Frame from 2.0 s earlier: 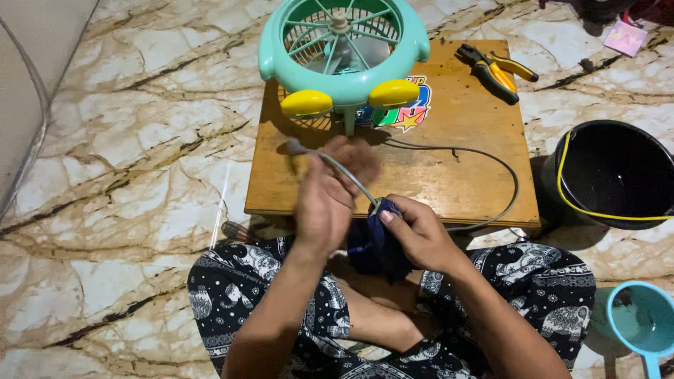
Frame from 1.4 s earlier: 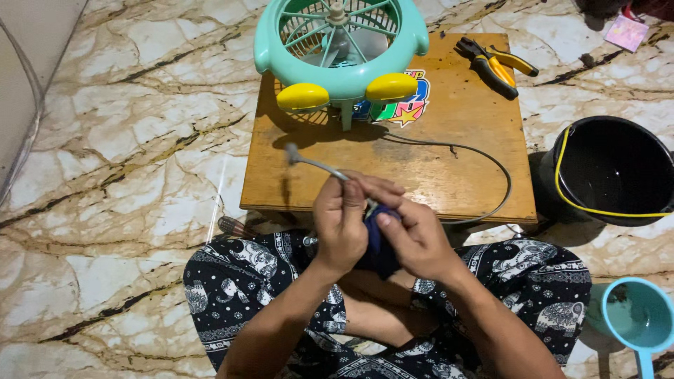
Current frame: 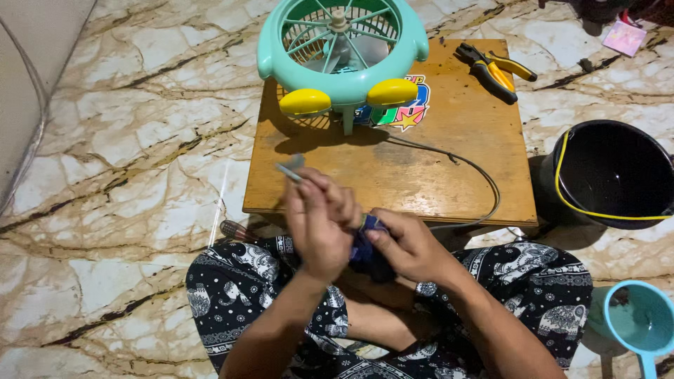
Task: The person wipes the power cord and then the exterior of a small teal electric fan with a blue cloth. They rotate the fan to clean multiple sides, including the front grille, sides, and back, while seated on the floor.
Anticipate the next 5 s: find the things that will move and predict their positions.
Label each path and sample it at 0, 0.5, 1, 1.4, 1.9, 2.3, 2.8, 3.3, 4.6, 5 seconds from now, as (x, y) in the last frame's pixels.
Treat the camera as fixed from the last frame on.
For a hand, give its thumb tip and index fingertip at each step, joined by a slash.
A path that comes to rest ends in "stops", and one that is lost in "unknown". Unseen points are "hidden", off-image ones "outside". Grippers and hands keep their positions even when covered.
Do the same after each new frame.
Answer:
dark blue cloth: (371, 251) (387, 240) (381, 249) (396, 242) (394, 237) (393, 235) (386, 238) (396, 228) (405, 233) (382, 235)
gray power cord: (442, 226) (474, 219) (464, 220) (397, 202) (396, 194) (407, 211) (462, 211) (398, 168) (414, 170) (464, 201)
left hand: (299, 183)/(322, 182) (368, 205)/(368, 198) (381, 222)/(374, 216) (356, 207)/(350, 203) (346, 192)/(338, 189) (363, 199)/(355, 196) (385, 202)/(377, 197) (342, 161)/(334, 159) (328, 173)/(319, 173) (387, 200)/(378, 195)
right hand: (368, 234)/(377, 239) (399, 220)/(401, 212) (388, 229)/(392, 222) (418, 206)/(413, 193) (420, 204)/(418, 198) (419, 205)/(414, 183) (402, 213)/(394, 189) (428, 179)/(423, 161) (447, 181)/(444, 169) (410, 213)/(398, 187)

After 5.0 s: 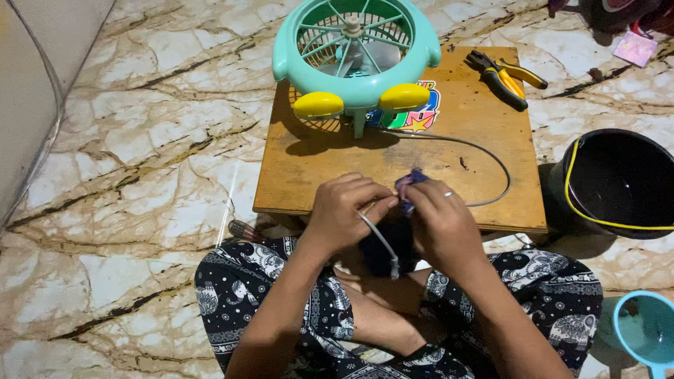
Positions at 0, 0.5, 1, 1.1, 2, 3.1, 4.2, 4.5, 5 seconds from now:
dark blue cloth: (390, 237) (408, 234) (391, 241) (391, 241) (393, 238) (414, 231) (406, 229) (388, 235) (413, 225)
gray power cord: (472, 204) (421, 181) (473, 207) (474, 207) (480, 204) (426, 174) (411, 180) (467, 203) (426, 166)
left hand: (395, 202)/(387, 197) (360, 185)/(354, 182) (398, 205)/(390, 200) (395, 202)/(387, 199) (384, 192)/(378, 191) (353, 179)/(347, 178) (369, 183)/(363, 179) (395, 196)/(389, 193) (350, 172)/(344, 173)
right hand: (417, 216)/(407, 189) (447, 192)/(440, 174) (415, 210)/(407, 194) (419, 210)/(410, 194) (422, 201)/(414, 183) (456, 184)/(451, 167) (435, 189)/(433, 168) (407, 209)/(404, 187) (451, 182)/(453, 164)

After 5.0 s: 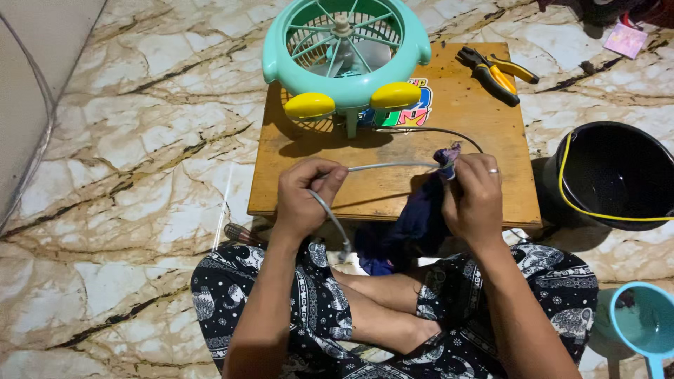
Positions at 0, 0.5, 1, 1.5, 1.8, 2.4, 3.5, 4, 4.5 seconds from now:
dark blue cloth: (411, 223) (393, 228) (392, 230) (416, 223) (400, 230) (413, 225) (395, 226) (402, 228) (405, 224)
gray power cord: (421, 163) (393, 186) (396, 188) (426, 167) (400, 190) (424, 166) (426, 184) (423, 185) (430, 184)
left hand: (346, 172)/(341, 173) (377, 188)/(374, 186) (379, 190)/(374, 187) (330, 179)/(322, 180) (381, 193)/(375, 190) (339, 178)/(332, 180) (370, 290)/(385, 218) (389, 247)/(387, 219) (407, 214)/(401, 219)
right hand: (447, 179)/(449, 161) (422, 197)/(415, 176) (415, 194)/(412, 175) (460, 179)/(461, 162) (423, 206)/(420, 182) (455, 177)/(455, 162) (411, 204)/(398, 194) (411, 207)/(400, 202) (411, 207)/(401, 193)

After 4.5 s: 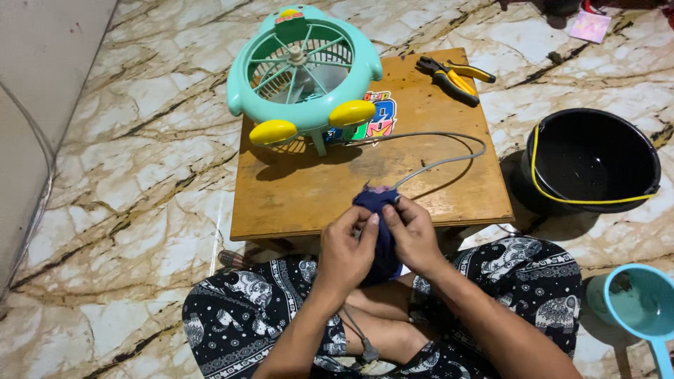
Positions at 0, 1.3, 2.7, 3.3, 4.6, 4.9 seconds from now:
small teal electric fan: (304, 78) (304, 78) (304, 78) (304, 78) (308, 57) (336, 52)
dark blue cloth: (381, 226) (378, 217) (400, 208) (375, 216) (388, 217) (385, 224)
gray power cord: (398, 185) (392, 181) (415, 227) (386, 190) (408, 256) (397, 257)
left hand: (376, 216)/(373, 222) (381, 225)/(383, 226) (412, 261)/(410, 266) (384, 234)/(383, 232) (359, 79)/(339, 28) (335, 107)/(300, 61)
right hand: (385, 210)/(376, 197) (389, 203)/(373, 200) (424, 173)/(407, 182) (386, 206)/(373, 207) (396, 180)/(390, 193) (403, 183)/(394, 195)

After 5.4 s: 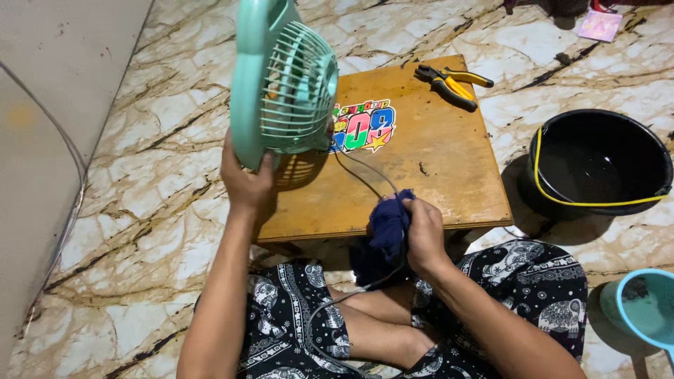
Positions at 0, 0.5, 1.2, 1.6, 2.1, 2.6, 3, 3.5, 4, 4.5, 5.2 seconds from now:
small teal electric fan: (282, 80) (291, 74) (300, 102) stops
dark blue cloth: (385, 234) (361, 254) (341, 246) (341, 246) (338, 259) (333, 240) (326, 261) (343, 236) (338, 252) (341, 235) (400, 232)
gray power cord: (400, 263) (352, 207) (347, 245) (338, 241) (334, 232) (342, 260) (327, 240) (351, 261) (335, 225) (348, 260) (334, 249)
left hand: (267, 154)/(240, 128) (258, 132)/(252, 106) (312, 229)/(310, 233) (340, 270)/(337, 260) (336, 275)/(337, 275) (337, 283)/(340, 291) (336, 277)/(335, 289) (349, 287)/(348, 293) (344, 273)/(342, 278) (349, 287)/(351, 291) (339, 275)/(345, 277)
right hand: (409, 200)/(396, 206) (373, 233)/(359, 237) (359, 226)/(340, 223) (355, 245)/(341, 243) (342, 248)/(333, 256) (338, 206)/(334, 223) (337, 247)/(329, 263) (345, 194)/(340, 208) (342, 240)/(341, 257) (343, 191)/(338, 205) (400, 247)/(399, 233)

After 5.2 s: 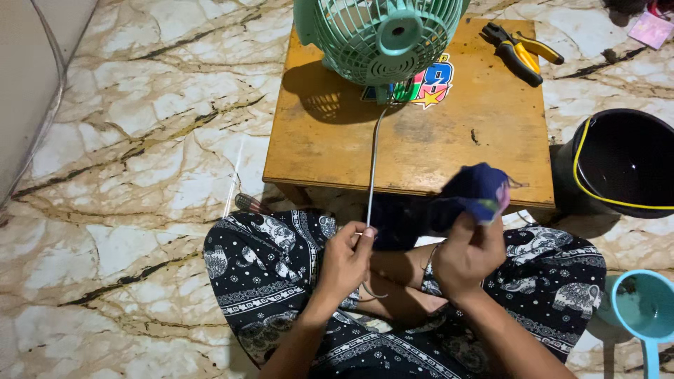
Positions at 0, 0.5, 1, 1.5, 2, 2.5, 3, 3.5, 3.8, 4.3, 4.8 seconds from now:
dark blue cloth: (469, 198) (374, 182) (376, 184) (406, 221) (377, 217) (384, 189) (381, 194) (384, 173) (378, 193) (380, 199) (381, 177)
gray power cord: (370, 205) (371, 216) (362, 211) (374, 207) (387, 191) (396, 208) (390, 212) (388, 198) (392, 212) (391, 216) (388, 204)
left hand: (372, 233)/(375, 236) (373, 226)/(379, 228) (363, 225)/(369, 223) (376, 228)/(380, 215) (387, 240)/(386, 236) (390, 245)/(389, 238) (393, 244)/(392, 234) (391, 246)/(392, 236) (384, 241)/(385, 232) (391, 249)/(392, 239) (391, 250)/(392, 240)
right hand: (467, 213)/(466, 198) (373, 200)/(369, 180) (372, 198)/(371, 182) (426, 228)/(411, 202) (392, 203)/(378, 205) (391, 128)/(382, 134) (391, 148)/(380, 154) (386, 93)/(379, 92) (384, 157)/(371, 161) (392, 155)/(381, 158) (383, 102)/(376, 104)

